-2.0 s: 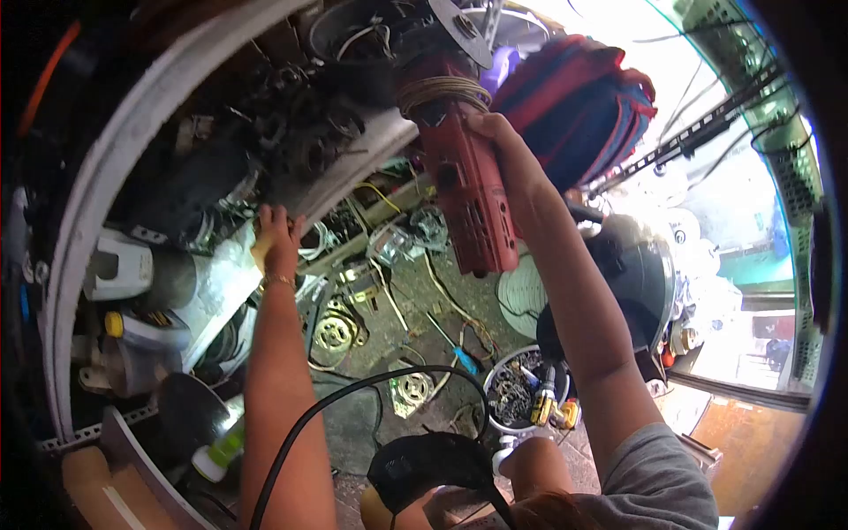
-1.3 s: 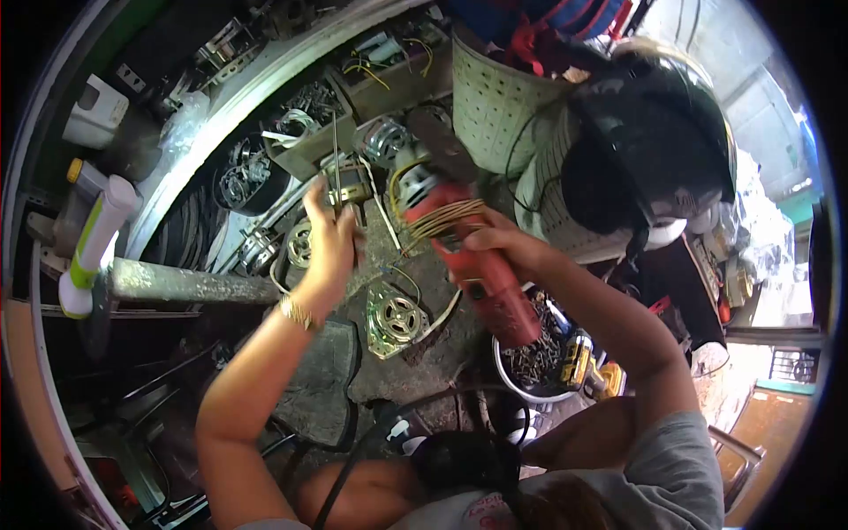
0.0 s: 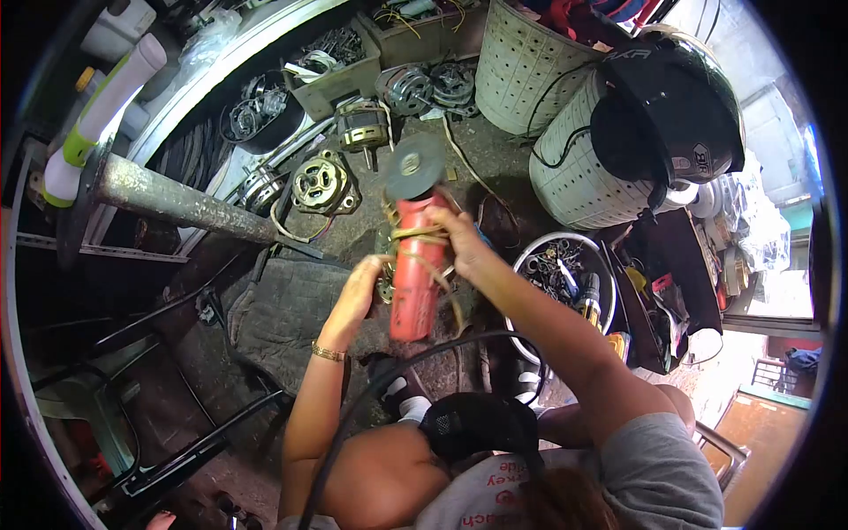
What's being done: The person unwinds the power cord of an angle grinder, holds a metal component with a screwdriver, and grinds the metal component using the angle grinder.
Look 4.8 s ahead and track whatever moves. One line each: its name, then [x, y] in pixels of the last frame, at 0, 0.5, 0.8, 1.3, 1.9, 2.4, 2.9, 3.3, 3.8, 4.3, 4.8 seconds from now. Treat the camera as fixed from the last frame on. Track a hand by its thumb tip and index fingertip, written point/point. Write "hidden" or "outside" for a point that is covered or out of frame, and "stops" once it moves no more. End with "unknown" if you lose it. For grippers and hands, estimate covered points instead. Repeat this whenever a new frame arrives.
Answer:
red angle grinder: [417, 252] [481, 220] [435, 220] [425, 232] [445, 232] [462, 226] [510, 136] [416, 169] [341, 221] [365, 224] [414, 209]
beige grinder power cord: [420, 236] [484, 209] [446, 226] [424, 233] [438, 251] [460, 248] [427, 277] [461, 263] [414, 225] [557, 300] [687, 327]
left hand: [379, 264]/[384, 255] [454, 257]/[451, 238] [462, 280]/[441, 245] [434, 286]/[406, 245] [442, 304]/[404, 244] [464, 318]/[432, 234] [403, 341]/[404, 338] [430, 233]/[404, 196] [365, 255]/[351, 234] [373, 264]/[368, 242] [423, 237]/[411, 221]
right hand: [430, 210]/[424, 200] [497, 174]/[512, 169] [460, 207]/[470, 203] [411, 171]/[405, 151] [510, 267]/[509, 239] [472, 214]/[450, 200] [503, 114]/[502, 111] [392, 156]/[416, 125] [411, 178]/[414, 179] [587, 276]/[574, 257] [743, 285]/[741, 288]

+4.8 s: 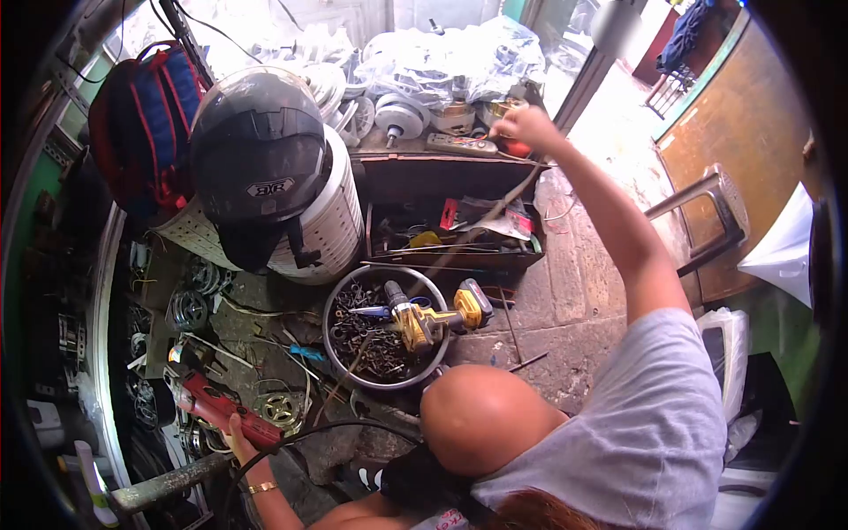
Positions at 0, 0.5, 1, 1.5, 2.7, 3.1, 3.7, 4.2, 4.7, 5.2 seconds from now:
red angle grinder: [219, 405] [218, 400] [223, 394] [225, 389] [252, 366] [274, 360] [262, 355] [264, 345] [268, 340] [272, 339]
beige grinder power cord: [444, 258] [415, 244] [411, 268] [284, 355] stops
left hand: [232, 416]/[229, 408] [238, 413]/[233, 407] [244, 403]/[235, 397] [256, 397]/[237, 398] [299, 392]/[273, 384] [313, 388]/[292, 374] [298, 391]/[291, 375] [323, 382]/[326, 387] [319, 378]/[324, 384] [330, 389]/[322, 395]
right hand: [493, 130]/[500, 130] [476, 129]/[477, 125] [472, 131]/[474, 122] [337, 252]/[334, 248] [245, 373]/[249, 357] [257, 350]/[265, 343] [244, 361]/[253, 355] [252, 354]/[258, 345] [255, 347]/[261, 340] [264, 353]/[270, 344]

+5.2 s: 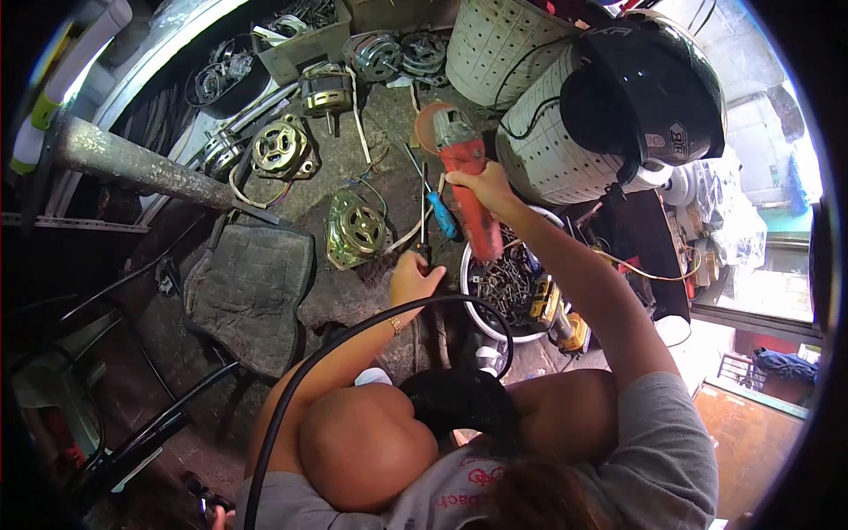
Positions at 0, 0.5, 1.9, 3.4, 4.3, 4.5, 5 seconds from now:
long screwdriver with black and orange handle: [423, 238] [405, 244] [372, 218] [377, 217] stops
left hand: [447, 271]/[429, 265] [399, 276]/[390, 274] [360, 257]/[346, 255] [366, 259]/[356, 251] stops
right hand: [448, 179]/[453, 178] [462, 198]/[474, 178] [461, 192]/[463, 172] stops

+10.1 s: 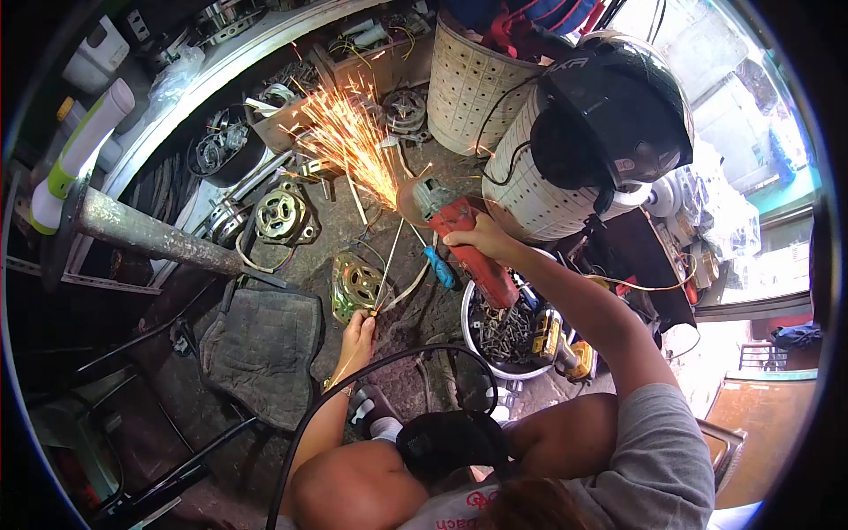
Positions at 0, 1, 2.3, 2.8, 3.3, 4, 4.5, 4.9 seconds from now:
left hand: [371, 316]/[375, 320] [370, 318]/[373, 322] [366, 320]/[361, 314] [367, 320]/[359, 314] [369, 318]/[366, 317] stops

